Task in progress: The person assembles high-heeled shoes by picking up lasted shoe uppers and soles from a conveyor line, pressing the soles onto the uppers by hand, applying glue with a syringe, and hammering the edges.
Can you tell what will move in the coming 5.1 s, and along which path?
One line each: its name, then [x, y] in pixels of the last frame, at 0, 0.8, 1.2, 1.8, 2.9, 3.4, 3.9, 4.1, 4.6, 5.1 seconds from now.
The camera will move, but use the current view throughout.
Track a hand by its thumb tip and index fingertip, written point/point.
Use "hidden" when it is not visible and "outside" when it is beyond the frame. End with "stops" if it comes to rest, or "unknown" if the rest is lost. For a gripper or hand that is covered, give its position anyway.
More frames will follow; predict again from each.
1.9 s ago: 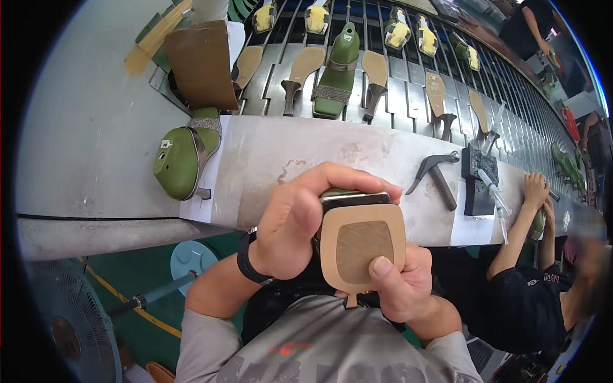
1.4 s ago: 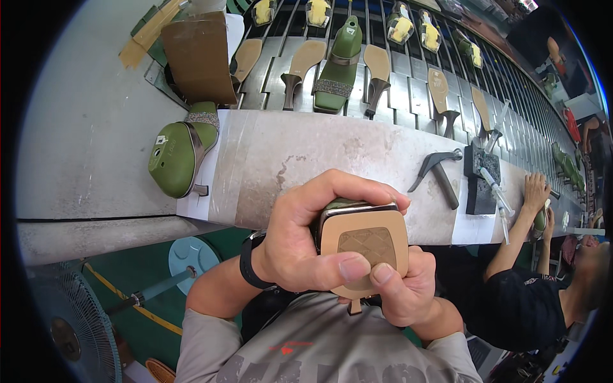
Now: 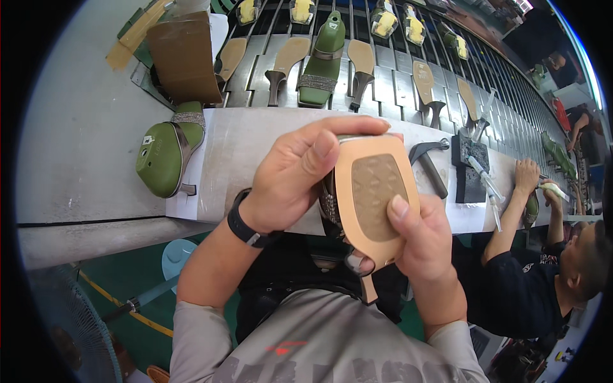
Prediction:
green lasted shoe upper: [331, 201] [339, 205] [327, 213] [312, 212] [308, 188] [345, 210] [312, 205] [311, 203] [311, 203] [323, 192]
tan sole with metallic heel: [375, 206] [376, 238] [332, 264] [289, 248] [289, 212] [355, 192] [333, 219] [328, 212] [325, 211] [344, 187]
left hand: [320, 123]/[377, 122] [350, 223]/[373, 170] [320, 238]/[317, 222] [295, 204]/[273, 180] [273, 136]/[264, 127] [275, 154]/[314, 157] [296, 138]/[337, 160] [290, 141]/[338, 161] [293, 145]/[338, 161] [348, 117]/[353, 132]
right hand: [394, 194]/[357, 207] [392, 233]/[361, 243] [332, 280]/[340, 285] [305, 265]/[324, 276] [323, 220]/[342, 205] [421, 211]/[414, 198] [340, 218]/[333, 177] [344, 221]/[335, 194] [342, 212]/[331, 186] [356, 157]/[364, 153]

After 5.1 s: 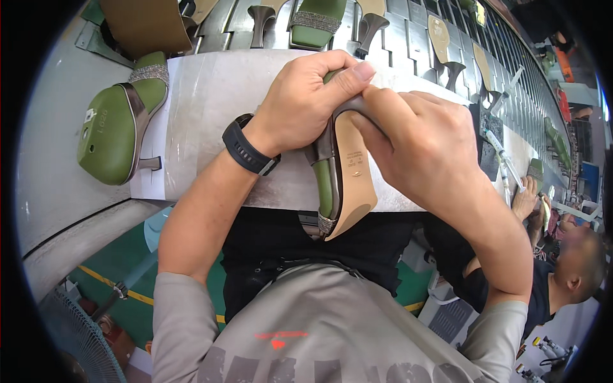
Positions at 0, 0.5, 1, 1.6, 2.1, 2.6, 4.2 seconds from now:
green lasted shoe upper: [324, 163] [335, 162] [341, 158] [315, 166] [329, 166] [338, 166] [343, 183]
tan sole with metallic heel: [352, 158] [364, 152] [368, 153] [343, 166] [359, 164] [368, 162] [374, 168]
left hand: [365, 64]/[365, 84] [377, 68]/[366, 84] [377, 71]/[368, 87] [364, 79]/[371, 98] [378, 82]/[378, 99] [379, 80]/[376, 92] [388, 84]/[373, 91]
right hand: [372, 119]/[385, 115] [371, 120]/[386, 95] [348, 118]/[354, 117] [341, 146]/[346, 129] [353, 139]/[350, 125] [355, 136]/[357, 132] [362, 149]/[360, 133]

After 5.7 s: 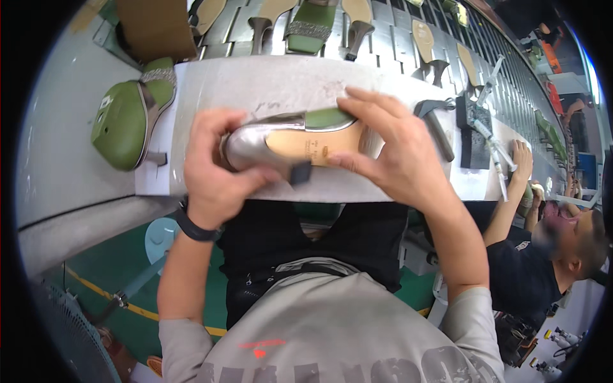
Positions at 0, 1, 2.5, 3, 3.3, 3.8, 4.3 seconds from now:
green lasted shoe upper: [306, 121] [301, 133] [336, 259] [338, 264] [339, 263] stops
tan sole with metallic heel: [308, 146] [316, 162] [370, 259] [372, 263] stops
left hand: [279, 162]/[251, 110] [299, 199]/[281, 148] [343, 305]/[328, 238] [344, 299]/[335, 250] [348, 299]/[337, 252] [350, 298]/[336, 251] [348, 291]/[338, 255]
right hand: [341, 151]/[346, 101] [335, 166]/[355, 147] [362, 300]/[331, 262] [353, 302]/[331, 267] [352, 301]/[333, 271] [348, 300]/[334, 268] [356, 297]/[337, 255]

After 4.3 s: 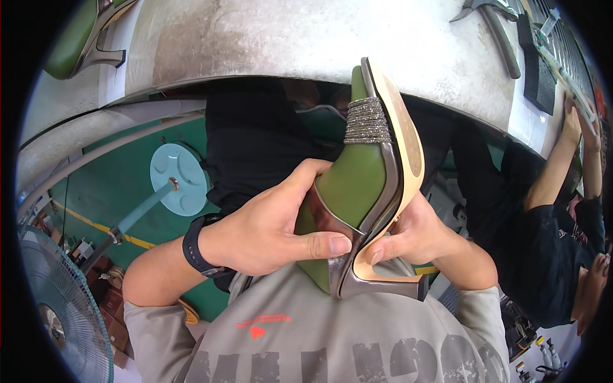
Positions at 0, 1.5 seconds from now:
left hand: [350, 240]/[345, 179] [362, 234]/[340, 186]

